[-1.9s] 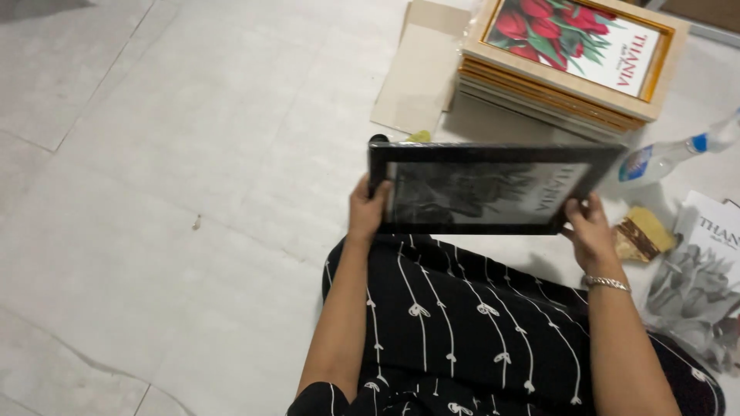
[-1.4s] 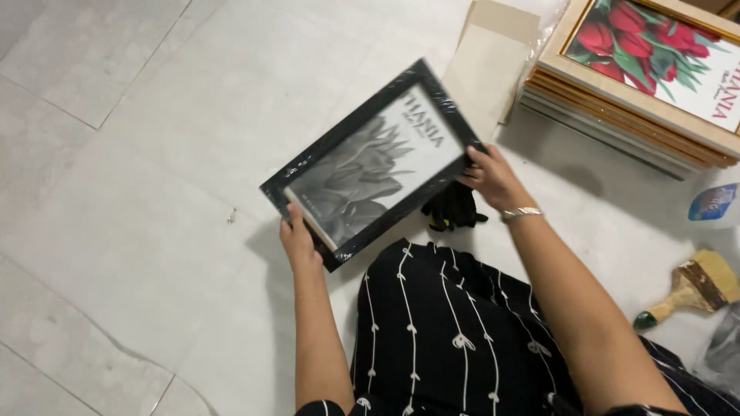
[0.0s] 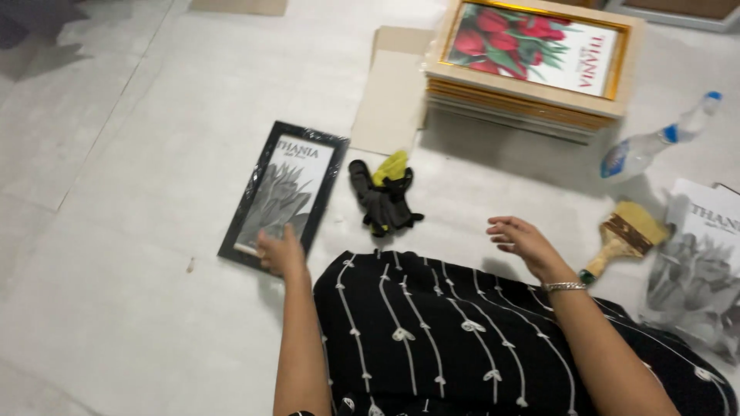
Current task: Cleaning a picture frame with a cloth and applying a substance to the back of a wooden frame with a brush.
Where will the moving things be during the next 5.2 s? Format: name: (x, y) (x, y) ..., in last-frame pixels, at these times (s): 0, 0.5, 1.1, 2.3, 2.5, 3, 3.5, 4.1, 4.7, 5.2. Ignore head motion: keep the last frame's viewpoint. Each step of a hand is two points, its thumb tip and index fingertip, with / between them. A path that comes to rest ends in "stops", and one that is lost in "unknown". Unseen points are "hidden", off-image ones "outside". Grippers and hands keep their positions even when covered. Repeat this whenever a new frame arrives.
wooden picture frame with red tulip print: (534, 49) (534, 49) (509, 38) (527, 141) (511, 200) (477, 220) stops
left hand: (288, 224)/(263, 231) (390, 101)/(373, 88) (406, 67)/(400, 63) (392, 180)/(394, 151) (393, 223)/(400, 201) (390, 232)/(388, 219) (393, 238)/(382, 219) (421, 248)/(392, 207) (413, 232)/(388, 206) (381, 227)/(364, 202)
right hand: (497, 225)/(491, 220) (594, 119)/(603, 111) (595, 97)/(603, 92) (631, 218)/(634, 196) (606, 273)/(609, 254) (548, 273)/(556, 261) (533, 268)/(547, 258) (530, 261)/(547, 248) (536, 248)/(554, 235) (536, 247)/(551, 233)

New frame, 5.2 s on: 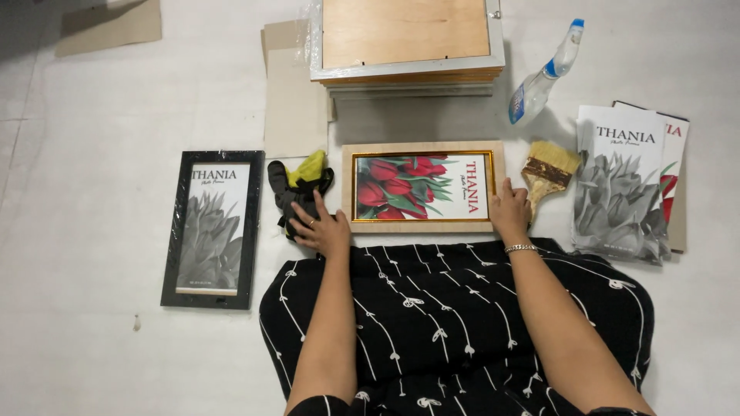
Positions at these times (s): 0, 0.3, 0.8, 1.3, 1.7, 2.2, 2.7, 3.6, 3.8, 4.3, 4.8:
wide paintbrush with green-tipped handle: (543, 177) (544, 173) (556, 153) (534, 167) (468, 137) (461, 167) (442, 184) (288, 168) (286, 129) (363, 148) (355, 158)
left hand: (340, 214)/(316, 193) (338, 205)/(319, 199) (343, 203)/(318, 202) (347, 204)/(319, 198) (349, 206)/(321, 201) stops
right hand: (493, 196)/(506, 180) (534, 195)/(550, 195) (582, 174)/(614, 166) (530, 185)/(535, 174) (485, 162)/(490, 158) (482, 180)/(499, 181) (495, 205)/(492, 193) (361, 179)/(362, 175) (348, 146)/(344, 130) (455, 173)/(450, 159) (409, 173)/(407, 161)

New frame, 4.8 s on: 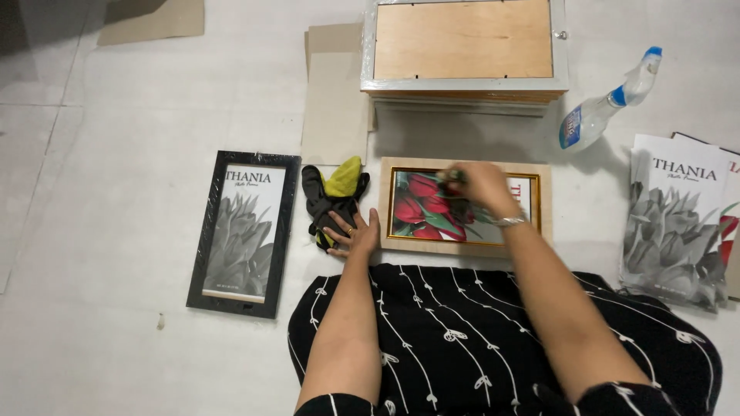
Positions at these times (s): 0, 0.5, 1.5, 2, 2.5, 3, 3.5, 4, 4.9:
wide paintbrush with green-tipped handle: (454, 188) (419, 174) (557, 245) (466, 228) (420, 217) (417, 179) (565, 179) (401, 186) (419, 218)
right hand: (452, 185)/(450, 173) (419, 183)/(415, 166) (547, 243)/(559, 241) (457, 241)/(455, 226) (415, 218)/(409, 207) (407, 173)/(413, 159) (550, 180)/(559, 177) (387, 191)/(392, 177) (422, 235)/(417, 211)

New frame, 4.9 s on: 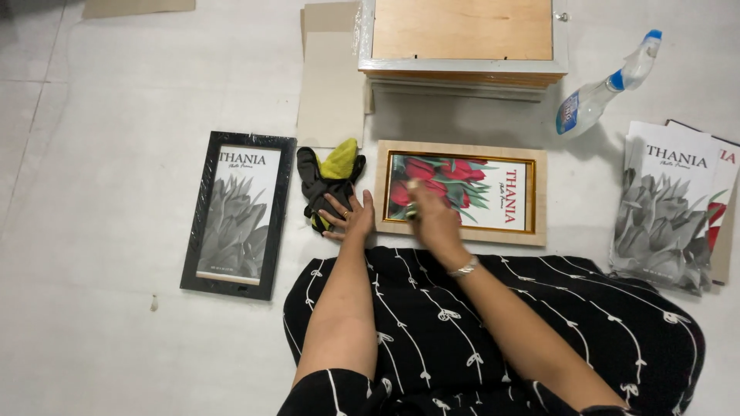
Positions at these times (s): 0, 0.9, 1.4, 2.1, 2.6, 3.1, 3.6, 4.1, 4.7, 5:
wide paintbrush with green-tipped handle: (414, 202) (554, 205) (551, 145) (464, 187) (443, 164) (432, 143) (422, 117) (419, 123) (541, 159) (488, 151)
right hand: (417, 220)/(412, 195) (536, 206)/(551, 188) (536, 148)/(552, 143) (463, 189)/(463, 173) (442, 166)/(445, 146) (426, 143)/(436, 138) (412, 128)/(417, 116) (407, 125)/(414, 117) (536, 156)/(550, 156) (480, 149)/(491, 149)

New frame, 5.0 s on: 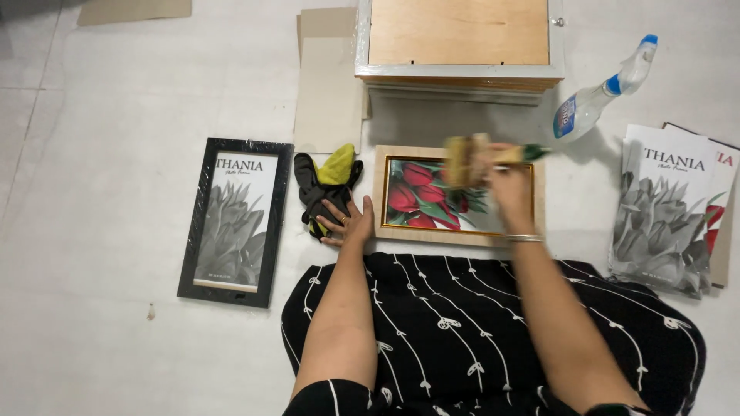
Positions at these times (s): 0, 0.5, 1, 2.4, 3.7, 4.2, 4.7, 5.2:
wide paintbrush with green-tipped handle: (486, 158) (498, 183) (411, 197) (571, 193) (431, 208) (423, 185) (413, 153) (418, 133)
right hand: (478, 156)/(488, 155) (493, 185)/(502, 183) (395, 196)/(414, 190) (561, 196)/(570, 184) (437, 205)/(428, 191) (420, 180)/(423, 171) (410, 155)/(415, 142) (402, 135)/(412, 128)

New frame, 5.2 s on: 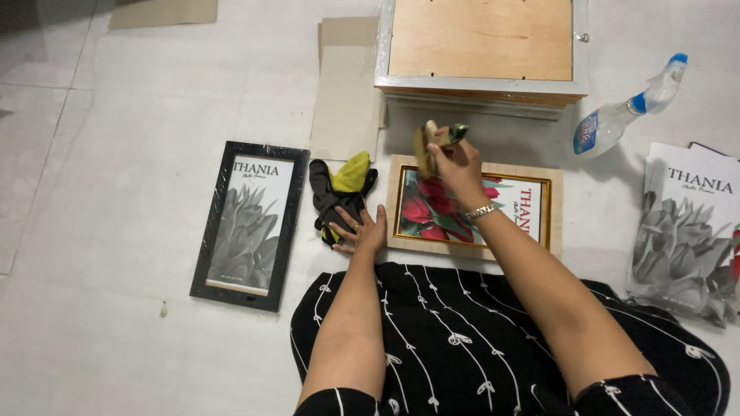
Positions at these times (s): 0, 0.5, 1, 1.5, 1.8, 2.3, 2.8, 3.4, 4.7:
wide paintbrush with green-tipped handle: (436, 142) (514, 181) (441, 192) (571, 204) (468, 203) (537, 218) (432, 212) (588, 205) (470, 195)
right hand: (420, 144)/(431, 137) (512, 177)/(520, 179) (435, 192)/(445, 190) (561, 202)/(573, 203) (456, 204)/(471, 199) (535, 222)/(541, 222) (413, 213)/(437, 204) (582, 208)/(588, 195) (473, 193)/(473, 184)

